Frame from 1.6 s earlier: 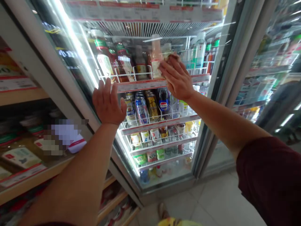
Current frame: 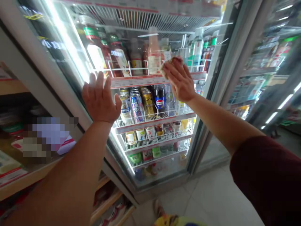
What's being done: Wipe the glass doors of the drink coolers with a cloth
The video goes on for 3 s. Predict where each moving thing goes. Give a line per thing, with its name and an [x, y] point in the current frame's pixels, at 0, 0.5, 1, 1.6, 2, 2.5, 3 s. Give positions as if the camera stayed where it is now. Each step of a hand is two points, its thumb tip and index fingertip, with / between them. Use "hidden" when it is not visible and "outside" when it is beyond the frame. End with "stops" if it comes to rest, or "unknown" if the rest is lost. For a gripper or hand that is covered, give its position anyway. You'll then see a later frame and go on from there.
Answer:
beige-brown cleaning cloth: [171, 65] [177, 61] [127, 88] [127, 106] [126, 95] [133, 91] [146, 90]
right hand: [171, 79]/[163, 65] [167, 81]/[162, 63] [128, 103]/[119, 82] [180, 92]/[181, 77] stops

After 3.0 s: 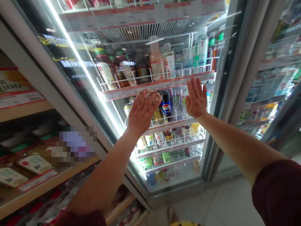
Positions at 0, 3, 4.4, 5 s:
beige-brown cleaning cloth: [150, 97] hidden [140, 83] [164, 80]

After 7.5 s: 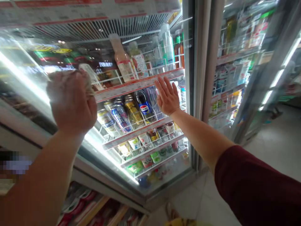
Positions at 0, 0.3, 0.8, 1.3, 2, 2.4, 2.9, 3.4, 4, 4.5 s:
beige-brown cleaning cloth: [73, 80] [131, 105] [128, 105] [133, 113] [89, 101] [128, 113] [104, 111] [117, 110] [96, 79] [93, 80]
left hand: [102, 105]/[91, 81] [132, 117]/[143, 106] [133, 117]/[138, 104] [139, 123]/[142, 112] [112, 116]/[102, 98] [134, 126]/[138, 113] [121, 124]/[118, 110] [129, 122]/[131, 109] [122, 98]/[113, 78] [124, 98]/[114, 79]

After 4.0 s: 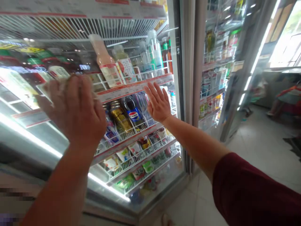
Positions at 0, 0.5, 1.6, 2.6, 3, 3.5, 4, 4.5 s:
beige-brown cleaning cloth: [71, 87] [67, 87] [82, 97] [66, 101] [85, 116] [80, 119] [110, 122] [134, 121]
left hand: [107, 108]/[95, 85] [109, 108]/[96, 86] [111, 118]/[108, 99] [103, 118]/[90, 98] [109, 132]/[107, 116] [101, 135]/[101, 119] [117, 135]/[124, 121] [140, 134]/[146, 122]

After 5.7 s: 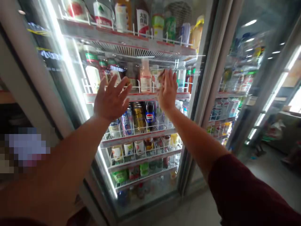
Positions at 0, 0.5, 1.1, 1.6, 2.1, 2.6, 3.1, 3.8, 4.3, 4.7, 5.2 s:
beige-brown cleaning cloth: [165, 77] [164, 71] [193, 68] [195, 70] [188, 65] [179, 69] [169, 74] [175, 72] [175, 72] [173, 74] [162, 81]
right hand: [163, 87]/[164, 69] [163, 83]/[159, 71] [189, 79]/[195, 68] [187, 80]/[193, 70] [187, 69]/[192, 61] [176, 80]/[179, 66] [166, 83]/[167, 70] [173, 82]/[170, 69] [169, 81]/[169, 71] [169, 83]/[169, 71] [163, 91]/[157, 80]

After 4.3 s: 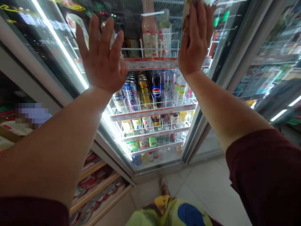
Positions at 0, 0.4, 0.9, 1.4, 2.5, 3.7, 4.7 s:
beige-brown cleaning cloth: [197, 9] [192, 15] [172, 30] [184, 41] outside hidden [171, 19]
right hand: [184, 31]/[185, 11] [184, 35]/[186, 12] [173, 50]/[165, 29] [183, 58]/[177, 38] [186, 10]/outside unknown

